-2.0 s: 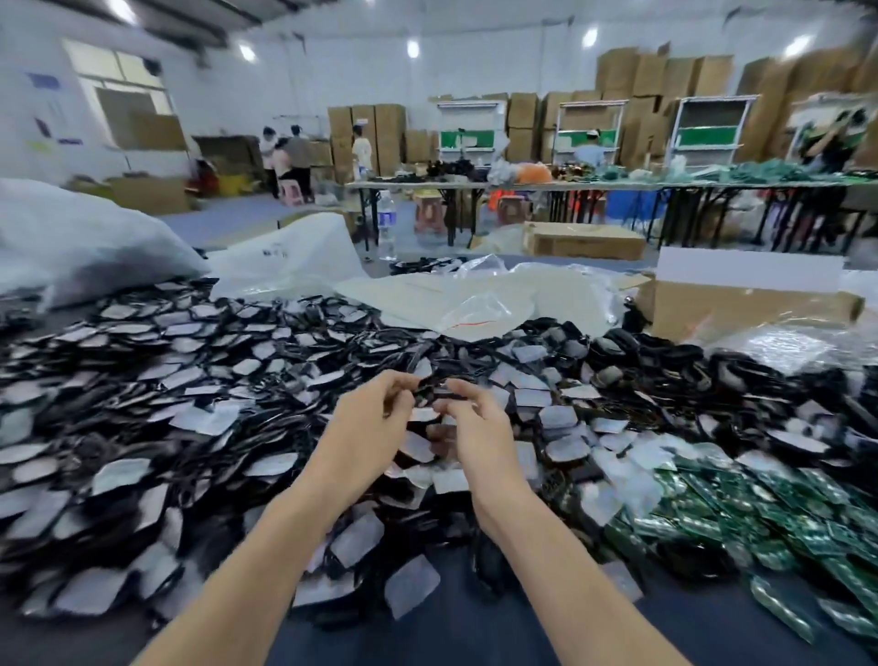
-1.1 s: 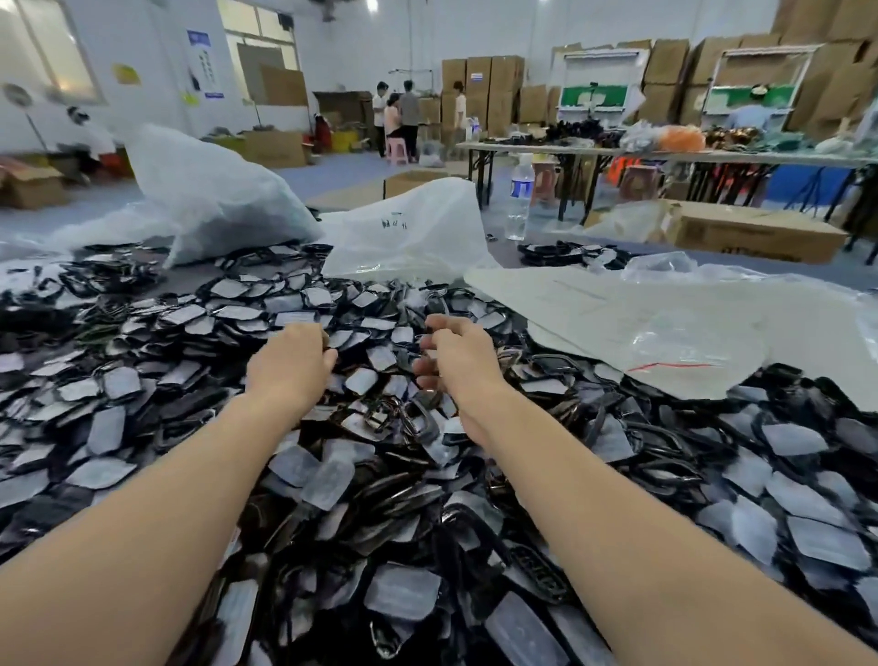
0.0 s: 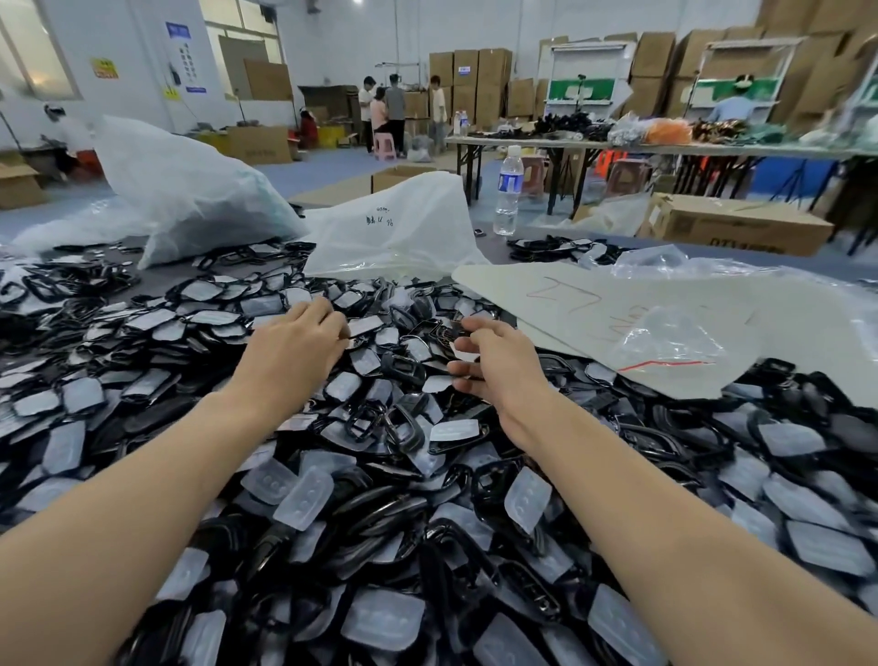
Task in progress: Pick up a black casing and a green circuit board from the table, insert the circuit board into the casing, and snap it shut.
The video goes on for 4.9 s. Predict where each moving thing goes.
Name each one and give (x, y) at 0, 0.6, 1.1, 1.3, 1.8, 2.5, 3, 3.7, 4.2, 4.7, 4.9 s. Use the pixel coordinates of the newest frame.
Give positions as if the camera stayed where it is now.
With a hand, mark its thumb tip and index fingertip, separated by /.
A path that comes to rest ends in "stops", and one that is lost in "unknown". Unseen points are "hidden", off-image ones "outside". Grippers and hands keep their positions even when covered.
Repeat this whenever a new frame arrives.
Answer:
left hand: (342, 339)/(336, 331) (870, 542)/(817, 523) unknown
right hand: (476, 337)/(461, 325) (841, 518)/(816, 518) unknown

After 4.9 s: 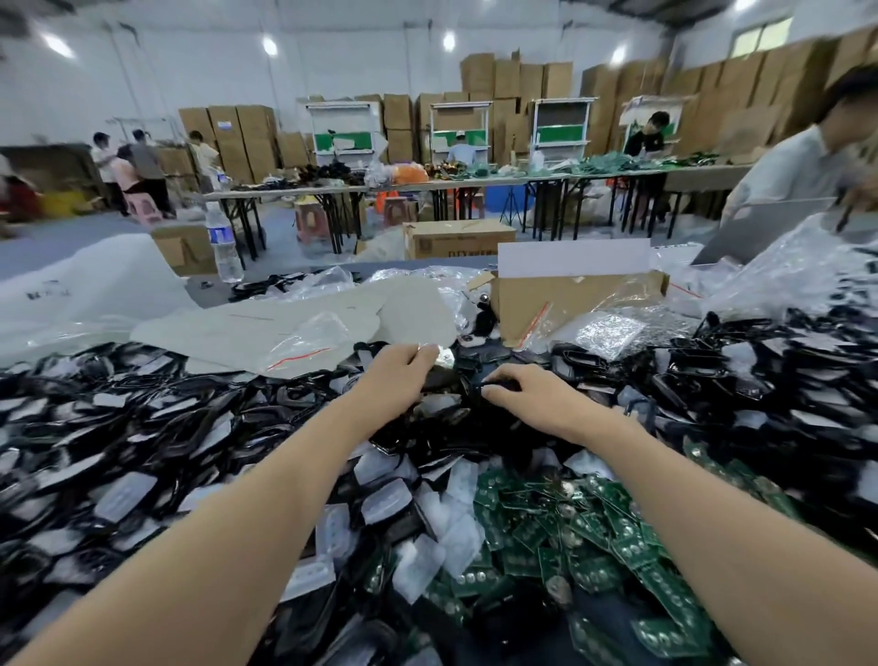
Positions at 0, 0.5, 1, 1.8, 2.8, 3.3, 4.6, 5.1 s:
green circuit board: (443, 357) (455, 480) (323, 444) (335, 445) (356, 462) (361, 468) stops
glossy black casing half: (495, 386) (453, 454) (428, 442) (460, 443) (404, 459) (377, 448) (364, 457) (365, 455)
left hand: (435, 340)/(424, 375) (441, 486)/(447, 472) (321, 446)/(341, 425) (331, 461)/(365, 453) (348, 465)/(365, 458) (359, 467)/(343, 454) (359, 466)/(369, 457) (357, 459)/(372, 447)
right hand: (481, 385)/(479, 387) (431, 428)/(391, 440) (438, 436)/(418, 415) (449, 434)/(451, 421) (400, 472)/(399, 424) (381, 475)/(381, 434) (376, 469)/(357, 470) (376, 459)/(357, 467)

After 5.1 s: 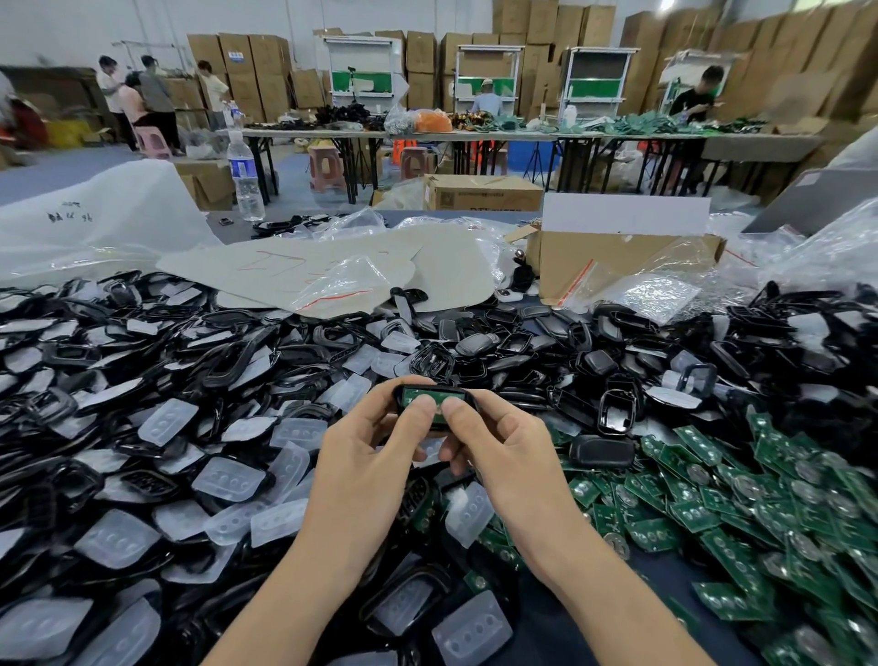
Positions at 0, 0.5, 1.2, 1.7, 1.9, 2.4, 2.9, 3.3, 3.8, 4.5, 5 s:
black casing half with translucent button pad: (362, 658) (362, 658) outside (425, 453) (451, 397) (454, 393) (460, 394) (398, 375) (396, 370) (407, 376) (437, 387)
green circuit board: (432, 401) (440, 392) (500, 420) (500, 415) (486, 441) (507, 416) (512, 415) (479, 432) (497, 407) (455, 411) (464, 411)
glossy black casing half: (434, 394) (452, 386) (502, 415) (503, 409) (489, 429) (503, 407) (508, 406) (478, 425) (489, 406) (455, 408) (470, 405)
left hand: (426, 398)/(443, 387) (444, 396)/(449, 379) outside/(385, 640) (424, 459)/(413, 449) (450, 388)/(438, 393) (461, 402)/(450, 393) (462, 411)/(460, 385) (396, 382)/(390, 354) (392, 378)/(400, 367) (404, 383)/(402, 375) (437, 401)/(438, 393)
right hand: (443, 399)/(425, 406) (453, 383)/(443, 393) (506, 387)/(484, 390) (504, 376)/(470, 379) (480, 388)/(455, 416) (472, 390)/(474, 422) (476, 392)/(486, 431) (467, 410)/(460, 414) (466, 405)/(477, 413) (445, 415)/(433, 425) (463, 401)/(469, 384)

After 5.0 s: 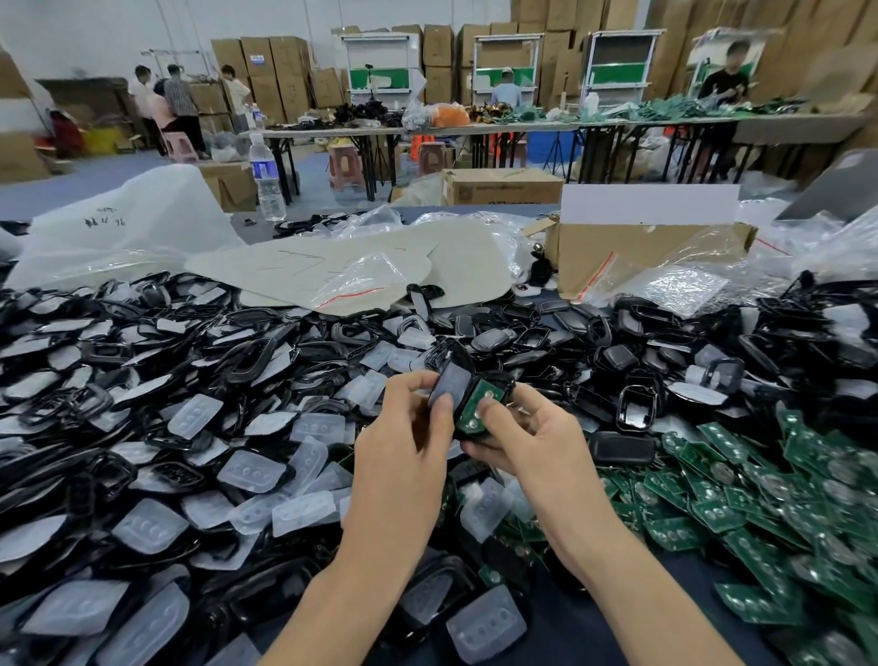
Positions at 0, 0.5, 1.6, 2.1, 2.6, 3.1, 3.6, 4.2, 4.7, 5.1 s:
black casing half with translucent button pad: (451, 383) (450, 385) (483, 400) (474, 402) (483, 401) (480, 401) (485, 394) (467, 395) stops
glossy black casing half: (484, 401) (484, 402) (506, 384) (480, 399) (491, 394) (485, 394) (487, 396) (469, 400) stops
left hand: (452, 396)/(452, 389) (451, 400)/(451, 390) (488, 426)/(493, 384) (475, 415)/(470, 409) (481, 409)/(478, 393) (457, 384)/(468, 397) (448, 390)/(478, 400) (447, 396)/(454, 389) (449, 397)/(464, 390) (449, 393)/(463, 387)
right hand: (477, 397)/(484, 380) (475, 402)/(470, 387) (490, 390)/(479, 382) (483, 388)/(478, 395) (497, 378)/(470, 394) (500, 373)/(488, 381) (471, 406)/(473, 367) (482, 396)/(471, 383) (477, 400)/(467, 388) (477, 391)/(465, 380)

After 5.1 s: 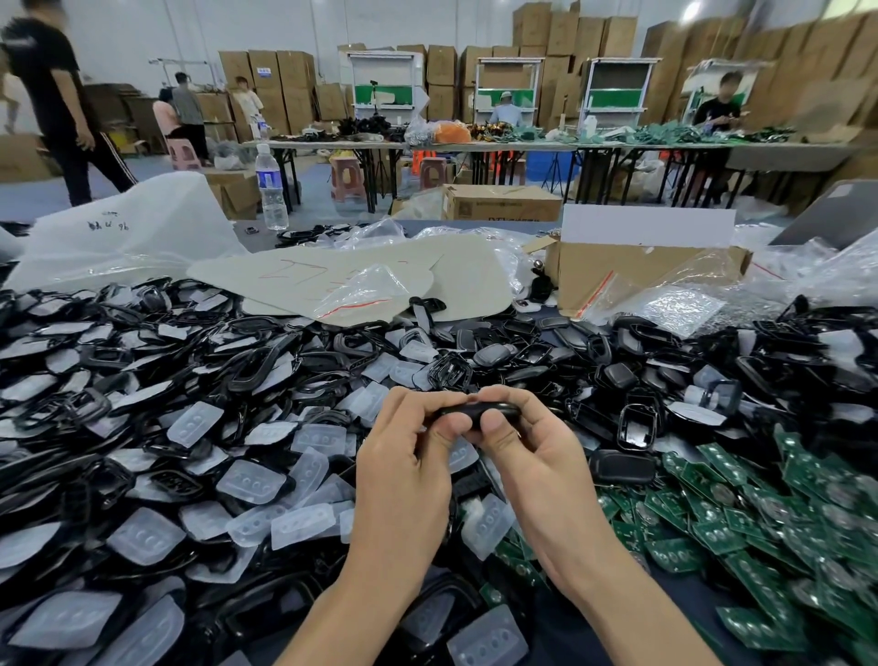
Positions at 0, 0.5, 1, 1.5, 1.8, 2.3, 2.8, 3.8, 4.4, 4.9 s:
black casing half with translucent button pad: (475, 412) (469, 408) (474, 407) (480, 411) (486, 411) (456, 423) (483, 407) (480, 409) (489, 402) (478, 398)
glossy black casing half: (476, 416) (472, 411) (477, 410) (483, 414) (488, 414) (461, 424) (485, 409) (481, 412) (492, 405) (479, 400)
left hand: (456, 408)/(470, 402) (463, 411)/(472, 395) (471, 415)/(480, 388) (464, 427)/(488, 398) (464, 423)/(491, 397) (448, 390)/(463, 397) (479, 412)/(483, 384) (464, 414)/(483, 383) (467, 409)/(479, 385) (464, 405)/(467, 390)
right hand: (484, 407)/(472, 395) (498, 402)/(473, 373) (503, 402)/(462, 382) (498, 411)/(471, 380) (499, 410)/(474, 380) (472, 415)/(453, 383) (495, 406)/(490, 392) (500, 403)/(456, 389) (523, 389)/(463, 375) (495, 401)/(487, 382)

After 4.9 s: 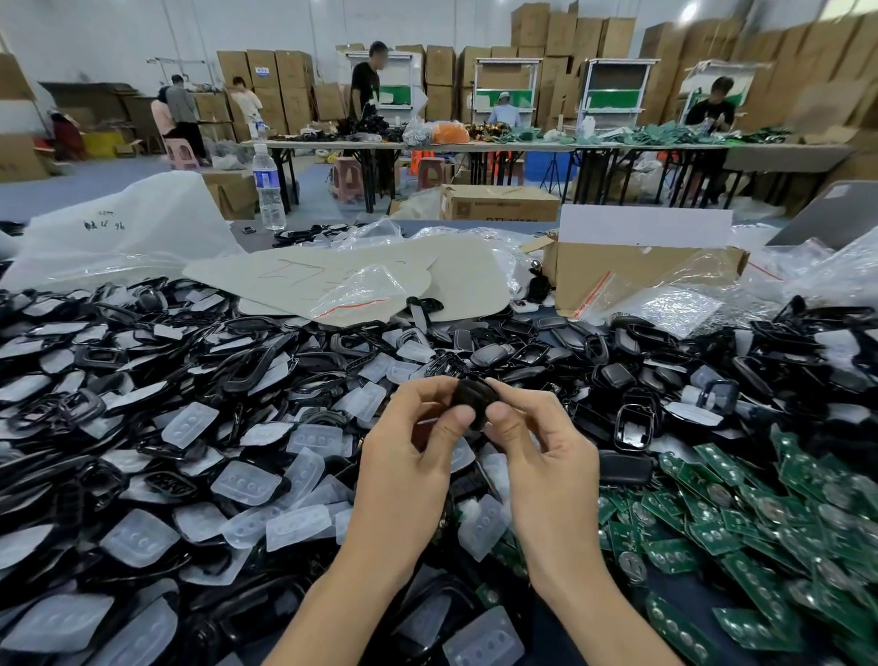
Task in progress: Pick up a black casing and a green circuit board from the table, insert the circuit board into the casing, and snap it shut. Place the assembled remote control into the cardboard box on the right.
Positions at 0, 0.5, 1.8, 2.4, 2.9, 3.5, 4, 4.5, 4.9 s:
green circuit board: hidden hidden hidden hidden hidden (613, 456) (493, 418) (480, 405) (469, 380)
glossy black casing half: hidden hidden hidden hidden hidden hidden (601, 388) (542, 419) (549, 437)

